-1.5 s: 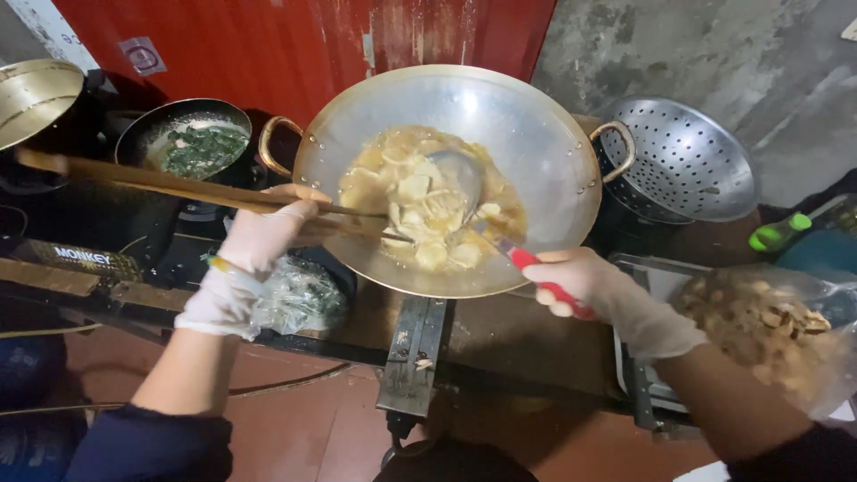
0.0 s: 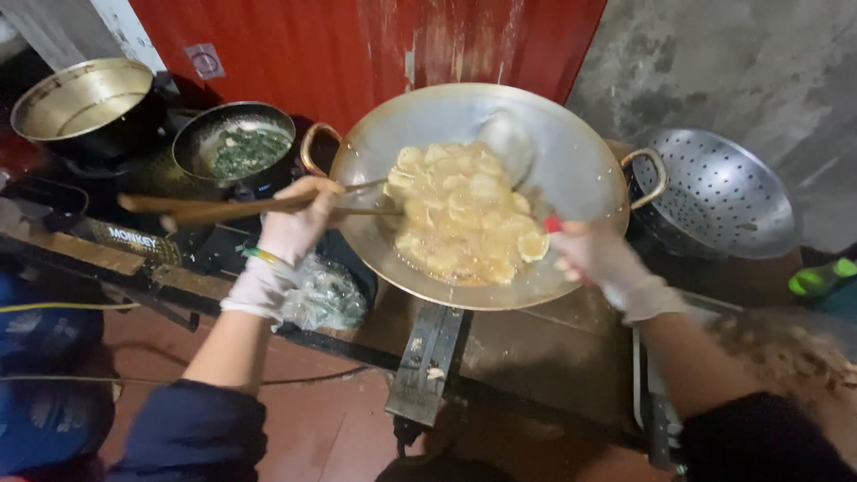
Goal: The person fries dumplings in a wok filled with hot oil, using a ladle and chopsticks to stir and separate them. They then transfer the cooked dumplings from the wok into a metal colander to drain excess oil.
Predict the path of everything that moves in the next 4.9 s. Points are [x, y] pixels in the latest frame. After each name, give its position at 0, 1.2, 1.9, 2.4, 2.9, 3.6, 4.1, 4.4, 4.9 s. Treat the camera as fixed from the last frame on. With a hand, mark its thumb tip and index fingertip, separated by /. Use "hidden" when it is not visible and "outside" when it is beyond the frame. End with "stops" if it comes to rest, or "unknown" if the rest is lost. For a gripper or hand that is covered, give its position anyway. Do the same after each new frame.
long wooden chopsticks: [268, 206] [349, 195] [250, 170] [344, 198] [249, 159] [310, 218] [305, 191] [295, 248] [370, 258]
red-handled mesh skimmer ladle: [529, 194] [504, 201] [578, 205] [533, 213] [602, 194] [527, 227] [588, 187] [599, 192] [610, 202]
batch of pale flat dumplings: [458, 214] [462, 222] [471, 216] [464, 222] [479, 219] [459, 224] [475, 217] [468, 212] [471, 195]
left hand: [341, 194]/[347, 189] [390, 179]/[396, 179] [323, 176]/[330, 177] [398, 185]/[400, 181] [337, 171]/[347, 167] [379, 212]/[377, 209] [392, 178]/[401, 179] [414, 273]/[435, 277] [458, 251]/[470, 259]
right hand: [552, 241]/[561, 234] [545, 256]/[549, 248] [602, 259]/[608, 256] [578, 281]/[584, 266] [648, 256]/[645, 248] [583, 306]/[581, 271] [650, 270]/[639, 238] [654, 263]/[646, 240] [659, 273]/[651, 253]

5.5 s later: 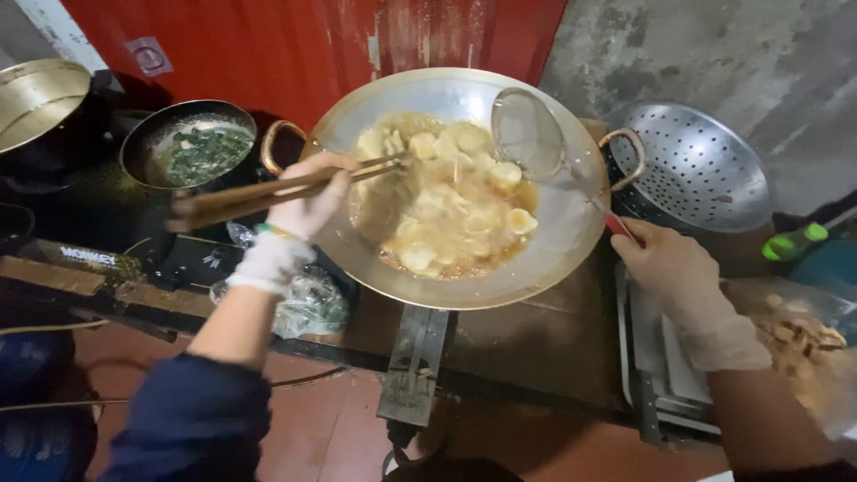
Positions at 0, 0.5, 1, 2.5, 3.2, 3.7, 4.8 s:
long wooden chopsticks: [295, 189] [233, 230] [206, 171] [300, 199] [340, 243] [292, 176] [242, 177]
red-handled mesh skimmer ladle: [576, 181] [458, 210] [569, 171] [515, 205] [568, 178] [541, 191] [522, 233]
batch of pale flat dumplings: [449, 198] [411, 210] [441, 205] [434, 210] [447, 198] [445, 199] [419, 211]
left hand: [347, 174]/[356, 171] [311, 205]/[314, 198] [299, 151]/[307, 147] [377, 186]/[375, 186] [407, 237]/[418, 234] [356, 164]/[355, 178] [308, 171]/[311, 168]
right hand: [616, 235]/[614, 220] [492, 254]/[497, 239] [605, 231]/[610, 219] [581, 281]/[582, 261] [634, 270]/[627, 241] [573, 234]/[576, 226] [569, 265]/[556, 255]

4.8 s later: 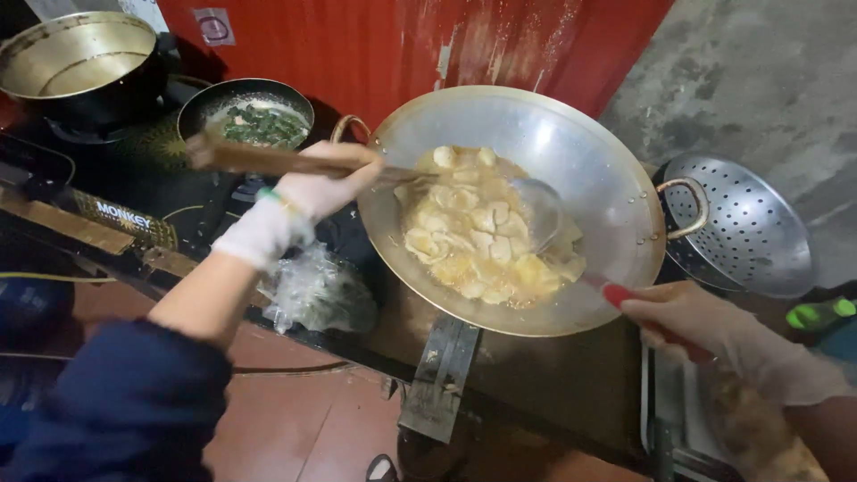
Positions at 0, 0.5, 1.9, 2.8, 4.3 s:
long wooden chopsticks: [315, 165] [349, 217] [335, 291] [356, 276] [463, 176]
red-handled mesh skimmer ladle: [578, 265] [472, 231] [641, 233] [619, 263] [595, 197]
batch of pale flat dumplings: [482, 228] [463, 205] [509, 213] [505, 215] [486, 231]
left hand: [380, 170]/[382, 167] [385, 195]/[392, 179] [348, 268]/[356, 262] [354, 267]/[367, 262] [493, 148]/[496, 129]
right hand: [627, 306]/[609, 293] [493, 270]/[491, 271] [673, 317]/[656, 300] [674, 334]/[648, 318] [648, 243]/[641, 240]

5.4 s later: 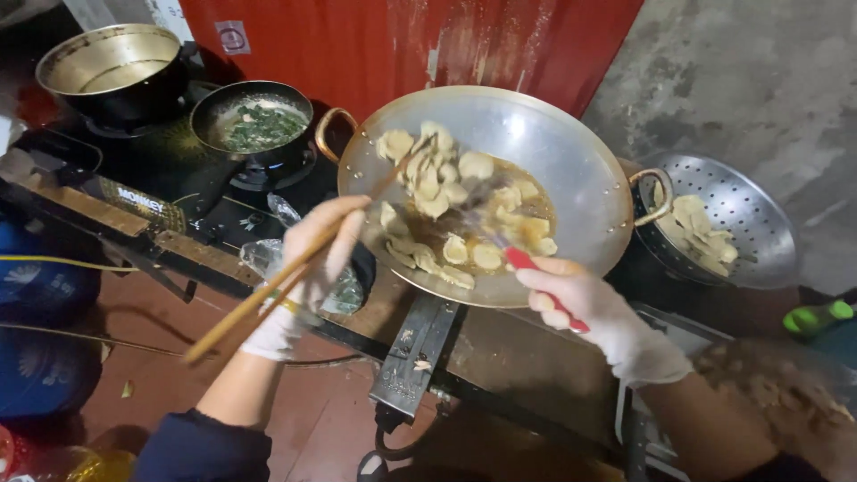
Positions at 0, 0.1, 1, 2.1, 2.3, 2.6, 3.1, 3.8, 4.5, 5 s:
long wooden chopsticks: [321, 241] [299, 241] [256, 219] [395, 220] [328, 197] [320, 183] [361, 160] [247, 257] [252, 332] [391, 368]
red-handled mesh skimmer ladle: [482, 225] [497, 211] [523, 244] [834, 237] [682, 180] [615, 186] [547, 213] [470, 247] [548, 254] [487, 253]
batch of pale flat dumplings: [449, 201] [457, 187] [453, 205] [703, 222] stops
left hand: [364, 216]/[373, 201] [350, 203]/[362, 187] [254, 207]/[267, 199] [402, 209]/[404, 203] [374, 174]/[374, 175] [368, 169]/[368, 170] [402, 162]/[406, 161] [330, 224]/[341, 213] [359, 280]/[372, 279] [421, 304]/[431, 287]
right hand: [519, 273]/[512, 266] [534, 274]/[530, 265] [582, 304]/[565, 288] [849, 290]/[830, 244] [736, 250]/[712, 235] [663, 238]/[663, 256] [598, 247]/[603, 253] [522, 289]/[520, 282] [612, 277]/[593, 274] [538, 286]/[523, 281]

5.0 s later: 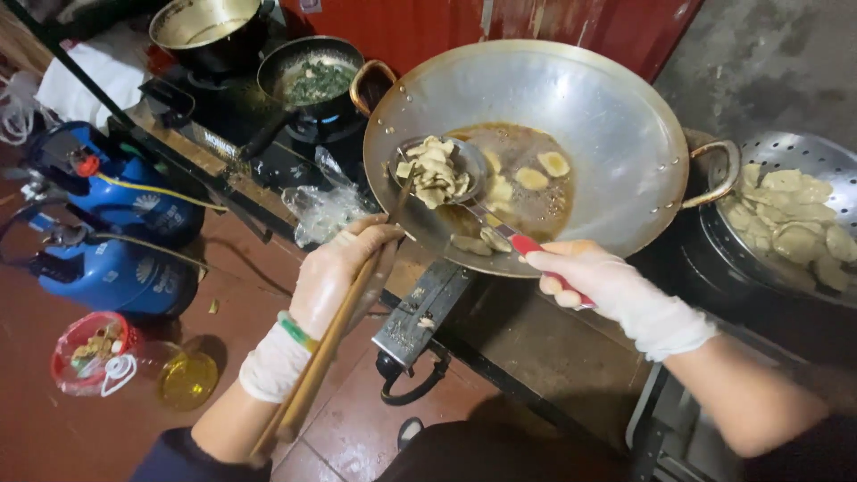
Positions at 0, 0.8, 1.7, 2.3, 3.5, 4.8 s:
long wooden chopsticks: [348, 305] [236, 220] [363, 248] [311, 197] [308, 196] [273, 244]
red-handled mesh skimmer ladle: [485, 217] [567, 158] outside [800, 128] [668, 191] [528, 237]
left hand: [387, 251]/[402, 236] [241, 200]/[256, 190] [419, 240]/[425, 235] [362, 176]/[370, 175] [359, 172]/[367, 173] [351, 226]/[364, 228]
right hand: [530, 256]/[524, 252] [625, 239]/[602, 248] outside outside/[849, 287] [733, 249]/[748, 277] [599, 285]/[571, 274]

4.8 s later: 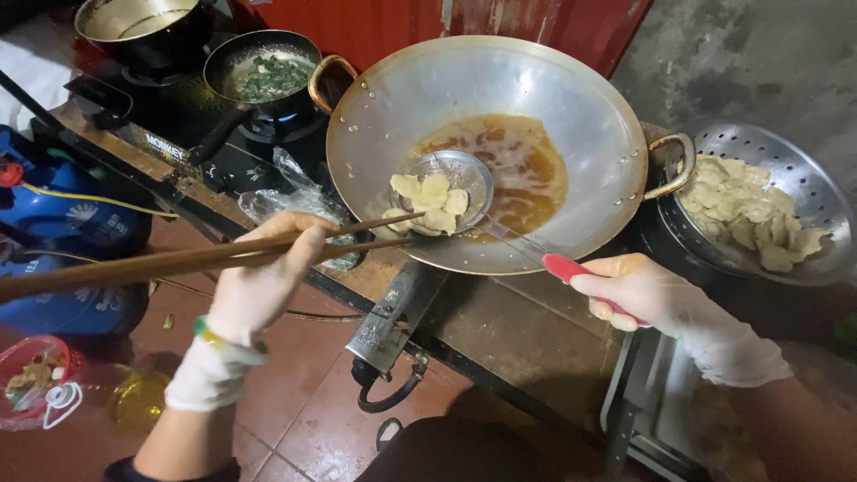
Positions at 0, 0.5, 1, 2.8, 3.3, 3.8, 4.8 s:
long wooden chopsticks: [234, 256] [216, 221] [235, 215] [264, 177] [402, 262] [492, 317] [514, 329]
red-handled mesh skimmer ladle: [502, 234] [506, 233] [507, 232] [576, 173] [624, 219] outside outside
left hand: [321, 232]/[335, 234] [284, 200]/[297, 213] [331, 189]/[341, 193] [186, 240]/[215, 219] unknown
right hand: [574, 279]/[546, 269] [574, 276]/[545, 271] [572, 277]/[542, 270] [664, 275]/[686, 301] [712, 315]/[700, 323] outside outside

